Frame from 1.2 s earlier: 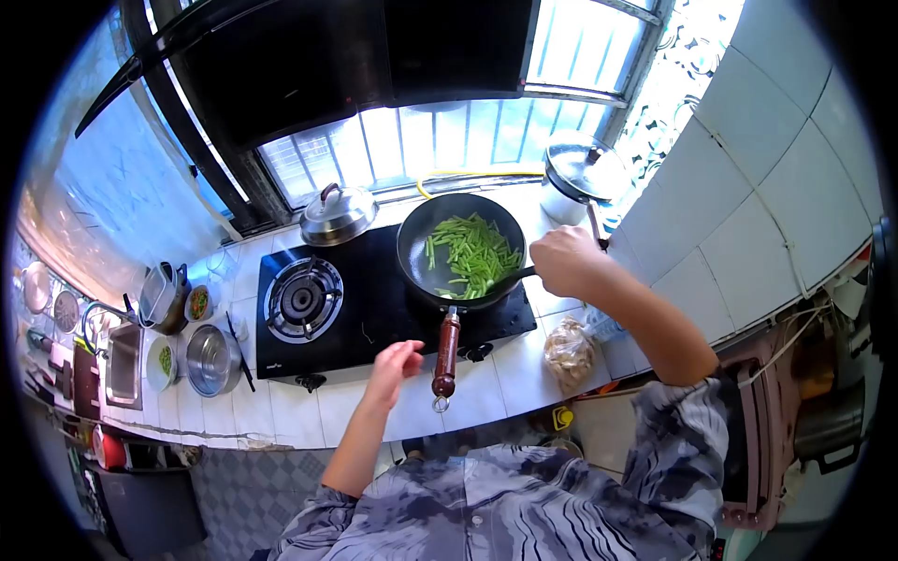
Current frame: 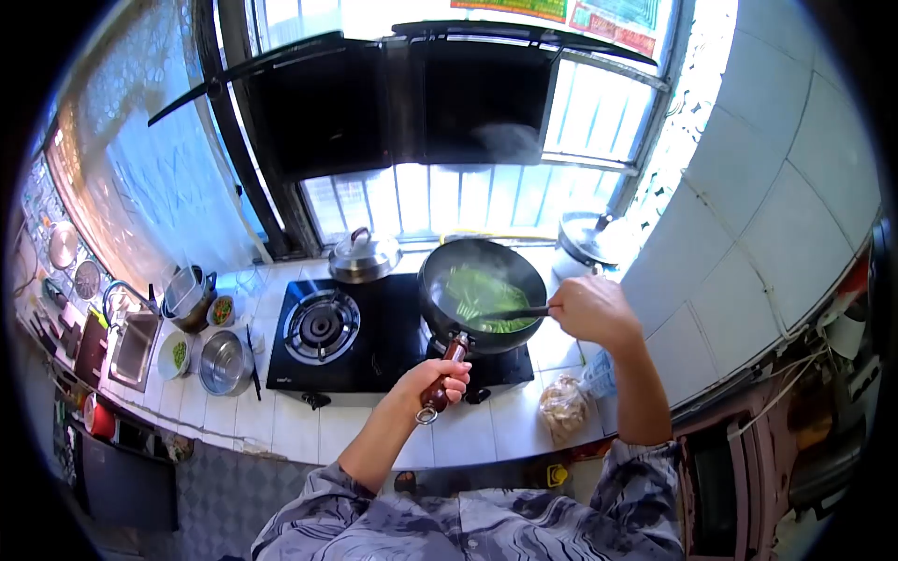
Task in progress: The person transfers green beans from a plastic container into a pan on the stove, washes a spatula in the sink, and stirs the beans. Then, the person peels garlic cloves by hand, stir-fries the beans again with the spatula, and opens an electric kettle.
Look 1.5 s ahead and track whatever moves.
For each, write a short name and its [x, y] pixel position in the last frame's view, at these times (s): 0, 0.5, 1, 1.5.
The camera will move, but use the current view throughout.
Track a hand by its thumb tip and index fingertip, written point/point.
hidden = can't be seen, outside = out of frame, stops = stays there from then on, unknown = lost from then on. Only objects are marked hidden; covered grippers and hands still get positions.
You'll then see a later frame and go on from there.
black wok with red-brown handle: [481, 296] [490, 300] [513, 327] [557, 354]
black spatula: [514, 314] [489, 317] [482, 325] [482, 325]
left hand: [464, 367]/[459, 368] [471, 366]/[464, 371] [470, 381]/[467, 385] [525, 419]/[518, 425]
right hand: [562, 310]/[566, 315] [526, 355]/[528, 352] [764, 484]/[760, 490] unknown

